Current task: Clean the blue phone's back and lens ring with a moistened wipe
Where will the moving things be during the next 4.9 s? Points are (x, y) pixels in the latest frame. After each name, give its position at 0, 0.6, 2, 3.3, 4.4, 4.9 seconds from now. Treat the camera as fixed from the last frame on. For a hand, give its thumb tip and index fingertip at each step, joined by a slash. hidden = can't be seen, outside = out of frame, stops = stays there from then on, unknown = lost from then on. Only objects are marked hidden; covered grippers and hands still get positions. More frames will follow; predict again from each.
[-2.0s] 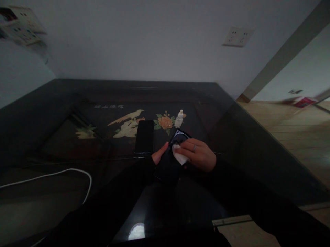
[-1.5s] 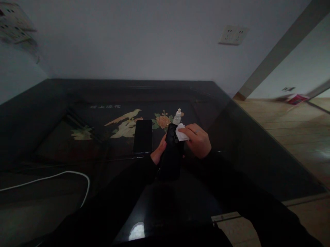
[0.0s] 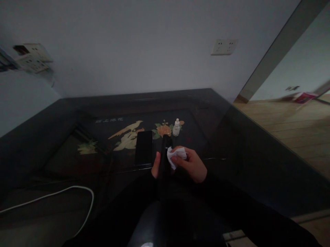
dark blue phone with round lens ring: (166, 165) (169, 165) (163, 160) (162, 159) (162, 160) (161, 158)
white wipe: (176, 156) (170, 166) (163, 169) (159, 169) (166, 168) (170, 175)
left hand: (158, 150)/(174, 151) (161, 147)/(171, 146) (152, 145)/(171, 144) (149, 145)/(168, 142) (151, 146)/(171, 144) (148, 144)/(166, 140)
right hand: (172, 158)/(171, 155) (171, 165)/(166, 164) (172, 176)/(161, 170) (167, 177)/(157, 167) (176, 177)/(164, 172) (179, 178)/(167, 174)

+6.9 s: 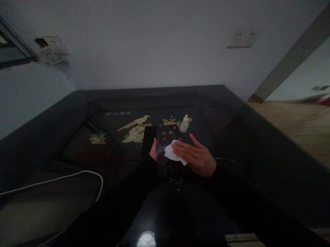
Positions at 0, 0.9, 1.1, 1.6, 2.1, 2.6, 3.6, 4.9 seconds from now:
dark blue phone with round lens ring: (169, 152) (170, 154) (171, 155) (171, 157) (175, 160) (176, 160) (173, 157) (171, 156)
white wipe: (175, 152) (180, 144) (188, 133) (184, 132) (179, 133) (176, 133) (178, 129) (184, 133)
right hand: (186, 157)/(173, 153) (187, 149)/(178, 145) (196, 139)/(185, 134) (191, 134)/(181, 129) (186, 129)/(178, 128) (179, 129)/(174, 133) (185, 131)/(175, 127) (189, 138)/(181, 129)

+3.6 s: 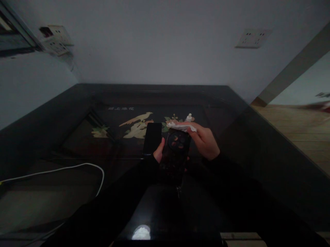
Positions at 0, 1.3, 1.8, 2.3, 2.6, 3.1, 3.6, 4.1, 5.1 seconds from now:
dark blue phone with round lens ring: (175, 155) (173, 154) (171, 149) (167, 145) (168, 147) (168, 147) (170, 150) (170, 151) (169, 157)
white wipe: (182, 127) (188, 131) (181, 140) (176, 166) (163, 169) (187, 182) (159, 174) (203, 130) (167, 144)
left hand: (163, 138)/(185, 144) (162, 137)/(182, 141) (156, 134)/(170, 131) (154, 133)/(172, 130) (155, 133)/(173, 131) (156, 133)/(175, 131) (158, 135)/(178, 134) (158, 134)/(179, 134) (171, 133)/(179, 130)
right hand: (189, 129)/(179, 125) (192, 136)/(184, 127) (187, 148)/(176, 140) (184, 173)/(172, 169) (170, 174)/(159, 168) (193, 184)/(180, 174) (168, 178)/(157, 173) (205, 136)/(201, 130) (174, 149)/(163, 143)

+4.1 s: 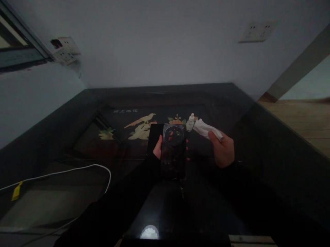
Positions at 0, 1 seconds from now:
white wipe: (207, 130) (170, 145)
left hand: (162, 135)/(182, 135) (174, 134)/(182, 130)
right hand: (208, 135)/(204, 130) (177, 150)/(166, 143)

